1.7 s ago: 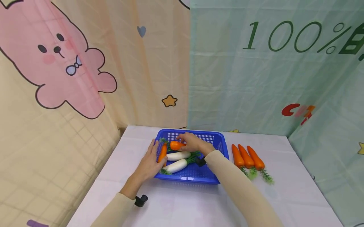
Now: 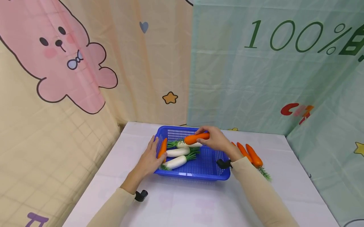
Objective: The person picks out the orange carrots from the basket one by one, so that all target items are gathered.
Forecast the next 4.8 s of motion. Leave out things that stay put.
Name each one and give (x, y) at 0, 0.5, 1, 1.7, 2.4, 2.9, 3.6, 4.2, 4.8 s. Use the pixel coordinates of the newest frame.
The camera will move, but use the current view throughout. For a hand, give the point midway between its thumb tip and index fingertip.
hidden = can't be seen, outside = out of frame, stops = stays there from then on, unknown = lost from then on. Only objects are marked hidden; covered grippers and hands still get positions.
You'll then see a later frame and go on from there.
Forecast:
orange toy carrot: (196, 138) (207, 137) (219, 134) (241, 132) (259, 141) (264, 151) (262, 154) (262, 156) (264, 157)
right hand: (195, 139) (207, 135) (221, 128) (243, 121) (258, 133) (263, 143) (265, 152) (265, 157) (266, 150)

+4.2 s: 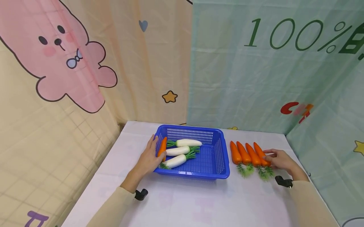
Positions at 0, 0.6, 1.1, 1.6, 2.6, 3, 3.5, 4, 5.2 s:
left hand: (159, 145) (159, 144) (159, 144) (157, 146) (159, 153) stops
right hand: (264, 156) (265, 149) (243, 141) (217, 136) (179, 140) (169, 144) (163, 147) (159, 148) (160, 144)

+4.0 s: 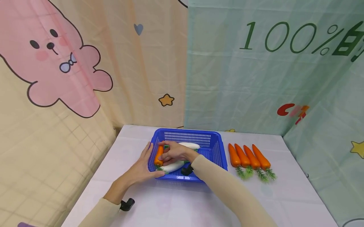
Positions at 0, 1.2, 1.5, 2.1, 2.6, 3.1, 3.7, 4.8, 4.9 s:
orange toy carrot: (159, 155) (160, 152) (161, 148) (169, 142) (181, 136) (191, 134) (210, 134) (249, 140) (252, 141)
right hand: (156, 152) (157, 148) (158, 145) (167, 137) (180, 131) (188, 130) (206, 134) (246, 140) (250, 142)

